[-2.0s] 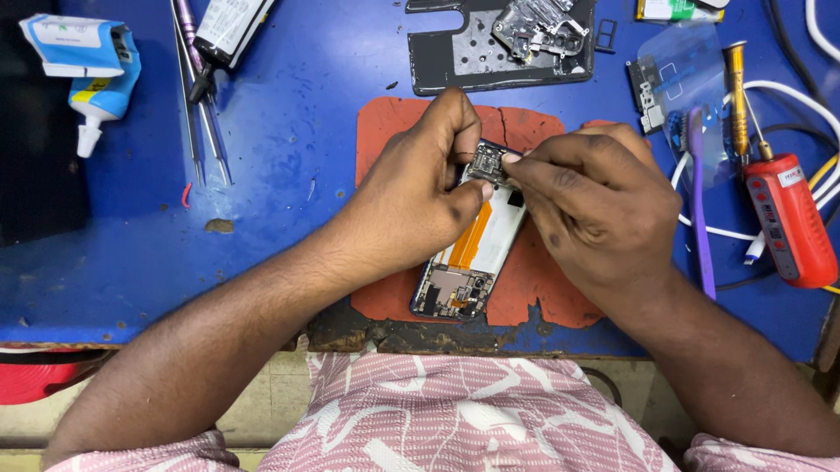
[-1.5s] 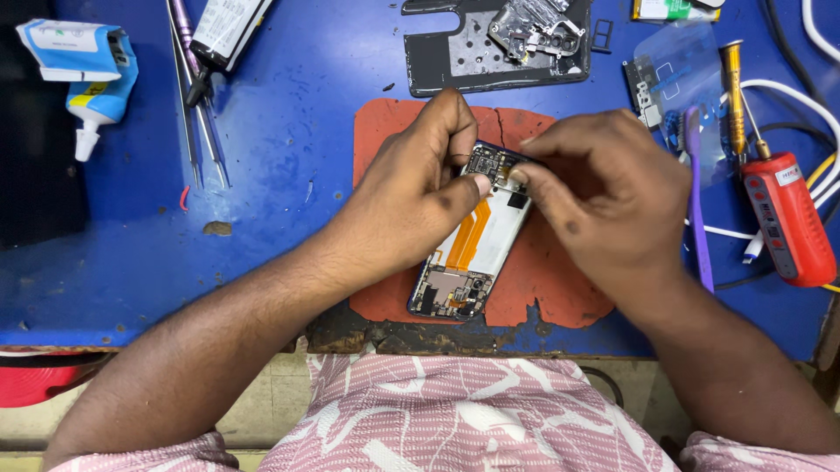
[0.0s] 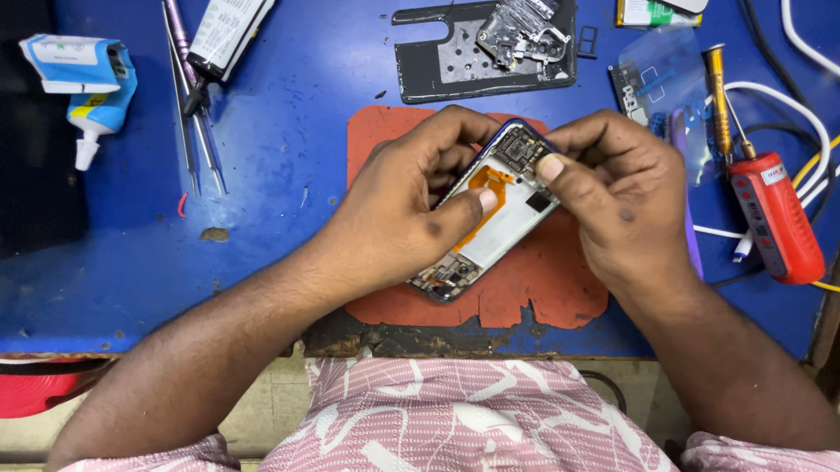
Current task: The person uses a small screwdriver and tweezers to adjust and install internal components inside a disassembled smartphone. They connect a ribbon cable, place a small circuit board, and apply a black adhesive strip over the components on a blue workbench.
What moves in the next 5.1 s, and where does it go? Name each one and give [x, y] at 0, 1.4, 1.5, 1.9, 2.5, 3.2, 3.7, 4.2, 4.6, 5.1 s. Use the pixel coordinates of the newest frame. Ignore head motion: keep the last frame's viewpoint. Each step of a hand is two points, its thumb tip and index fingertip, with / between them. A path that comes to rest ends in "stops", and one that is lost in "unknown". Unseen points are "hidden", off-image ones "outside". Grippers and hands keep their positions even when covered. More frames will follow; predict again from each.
opened smartphone: [488, 212] [446, 251] [444, 254] [457, 230] [531, 261] [415, 227] [421, 227] stops
small circuit board: [520, 148] [493, 188] [493, 188] [491, 182] [493, 196] [495, 210] [498, 212] [494, 216] stops
left hand: [489, 199]/[501, 145] [484, 188]/[454, 203] [485, 188]/[453, 203] [477, 186]/[473, 188] [500, 239]/[505, 223] [484, 216]/[473, 194] [487, 220]/[483, 186] [485, 221]/[494, 170] [448, 222]/[485, 203] [449, 251]/[480, 237]
right hand: [549, 163]/[548, 158] [518, 200]/[507, 167] [517, 198]/[505, 168] [533, 239]/[516, 170] [551, 346]/[543, 241] [536, 183]/[523, 157] [553, 154]/[549, 137] [521, 236]/[503, 214] [529, 233]/[510, 213] [545, 227]/[514, 207]

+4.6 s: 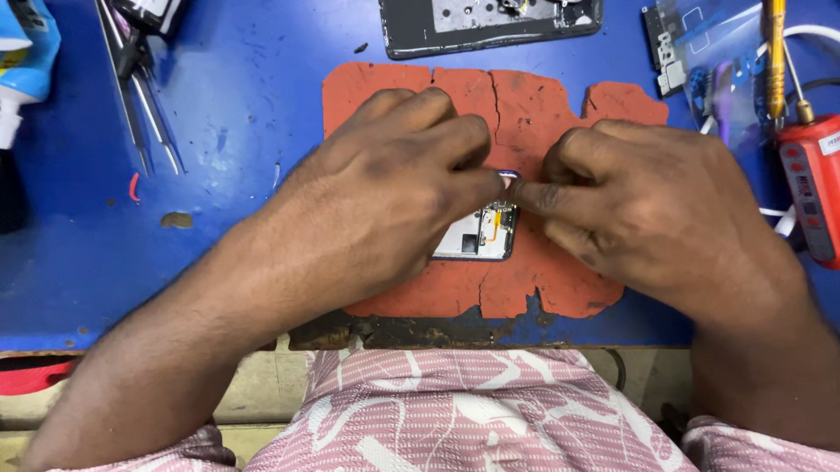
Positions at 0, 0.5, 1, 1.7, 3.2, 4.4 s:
left hand: [450, 209]/[493, 186] [452, 243]/[487, 225] [466, 245]/[485, 213] [457, 236]/[505, 220] [462, 230]/[496, 216] [475, 247]/[495, 212]
right hand: [544, 217]/[522, 194] [562, 209]/[527, 187] [559, 215]/[529, 193] [559, 226]/[523, 206] [561, 220]/[525, 195] [556, 217]/[525, 195]

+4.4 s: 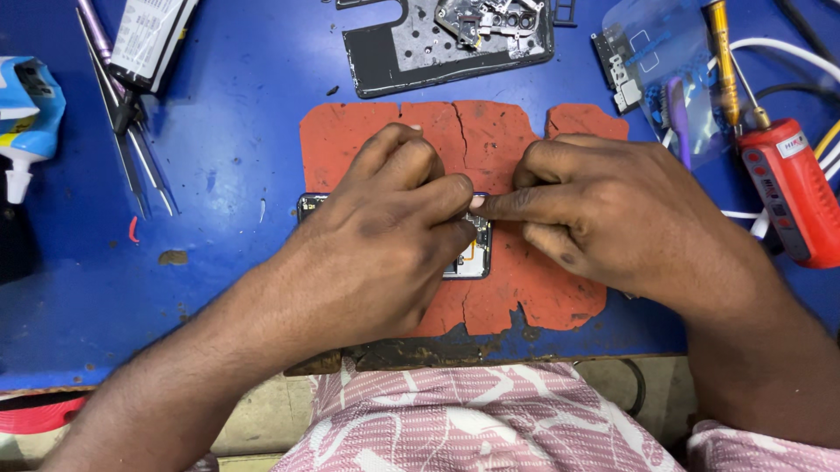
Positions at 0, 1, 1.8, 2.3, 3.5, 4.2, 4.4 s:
left hand: [448, 260]/[465, 226] [438, 278]/[467, 242] [436, 270]/[465, 238] [431, 267]/[466, 240] [429, 260]/[467, 230] [420, 258]/[466, 226] [427, 276]/[458, 236]
right hand: [531, 228]/[498, 209] [530, 230]/[497, 210] [531, 231]/[496, 211] [534, 229]/[492, 212] [533, 227]/[492, 209] [585, 151]/[551, 132] [584, 146]/[551, 128]

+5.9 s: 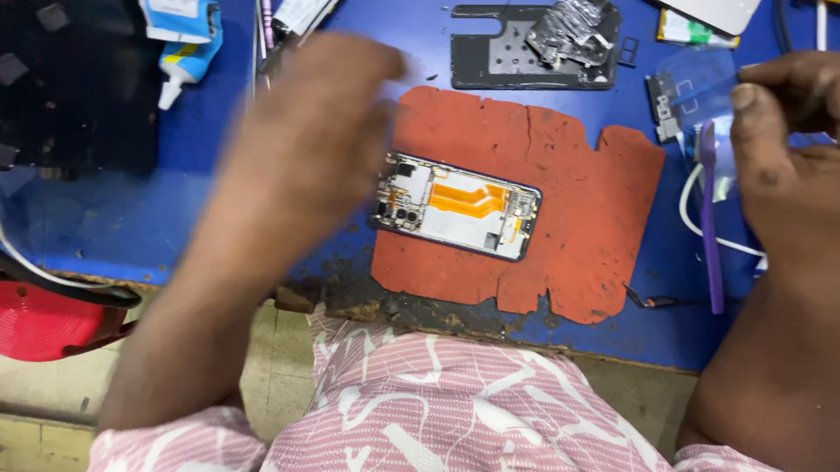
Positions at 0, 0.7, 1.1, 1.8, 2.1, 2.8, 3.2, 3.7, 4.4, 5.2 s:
opened smartphone: [454, 206] [454, 206] [454, 206] [457, 192] stops
small circuit board: [522, 210] [522, 210] [529, 202] [538, 191] stops
metal tweezers: [256, 46] [127, 71] [716, 141] [672, 103] [664, 105] stops
left hand: [381, 119]/[389, 92] [194, 172]/[170, 118] [549, 237]/[575, 209] [477, 256]/[520, 224] [476, 261]/[524, 219] [497, 261]/[525, 223] [505, 260]/[531, 223] [498, 257]/[522, 224] [502, 262]/[530, 220] [500, 260]/[530, 215]
right hand: [755, 126]/[744, 113] [686, 121]/[686, 103] [621, 190]/[602, 164] [623, 134]/[651, 103] [618, 137]/[642, 106] [616, 139]/[641, 106] [616, 138]/[641, 105] [613, 141]/[638, 107] stops

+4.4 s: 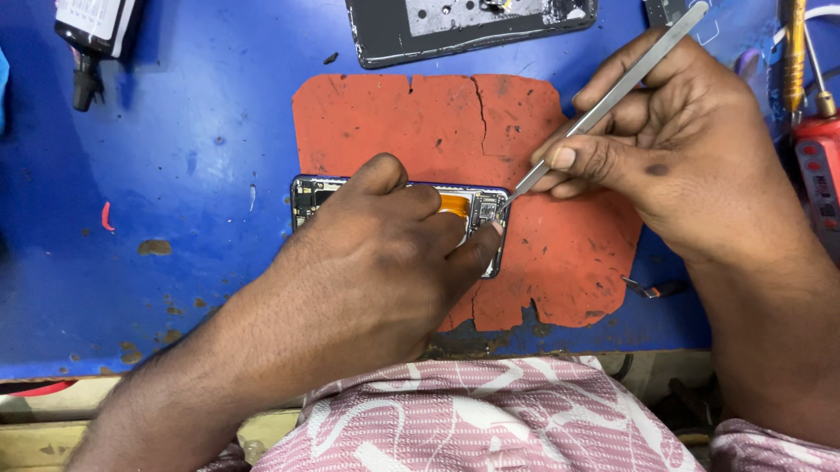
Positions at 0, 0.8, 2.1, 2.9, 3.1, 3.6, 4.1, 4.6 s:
metal tweezers: [606, 105] [602, 107] [671, 78] [635, 95] [637, 98] [635, 99] [644, 96] [645, 95]
left hand: [457, 290]/[483, 239] [455, 287]/[484, 234] [459, 281]/[486, 232] [447, 301]/[486, 226] [445, 301]/[494, 228] [433, 246]/[473, 192] [428, 248]/[465, 201] [441, 254]/[461, 207]
right hand: [569, 136]/[593, 98] [564, 138]/[591, 95] [630, 82]/[683, 43] [584, 131]/[629, 84] [584, 134]/[624, 93] [575, 140]/[621, 91] [583, 128]/[632, 85] [579, 131]/[628, 89]

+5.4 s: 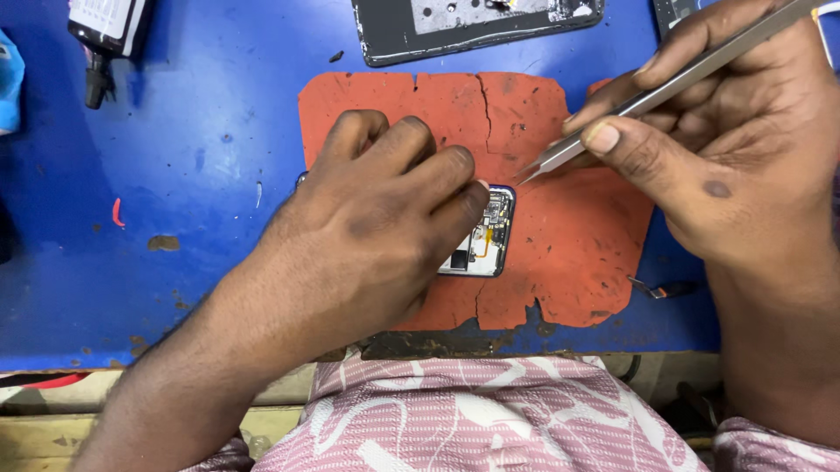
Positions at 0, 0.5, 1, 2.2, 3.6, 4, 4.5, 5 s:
metal tweezers: [676, 85] [683, 88] [676, 85] [565, 236] [561, 255] [549, 250] [665, 201] [643, 166]
left hand: [441, 231]/[465, 197] [432, 214]/[451, 181] [431, 231]/[465, 194] [421, 229]/[452, 210] [423, 260]/[434, 237] [423, 233]/[423, 226] [434, 247]/[446, 217] [392, 179]/[444, 143]
right hand: [606, 107]/[661, 70] [609, 112]/[657, 80] [620, 110]/[665, 76] [541, 229]/[498, 211] [538, 247]/[500, 226] [532, 249]/[496, 217] [626, 155]/[599, 126] [589, 164]/[607, 131]

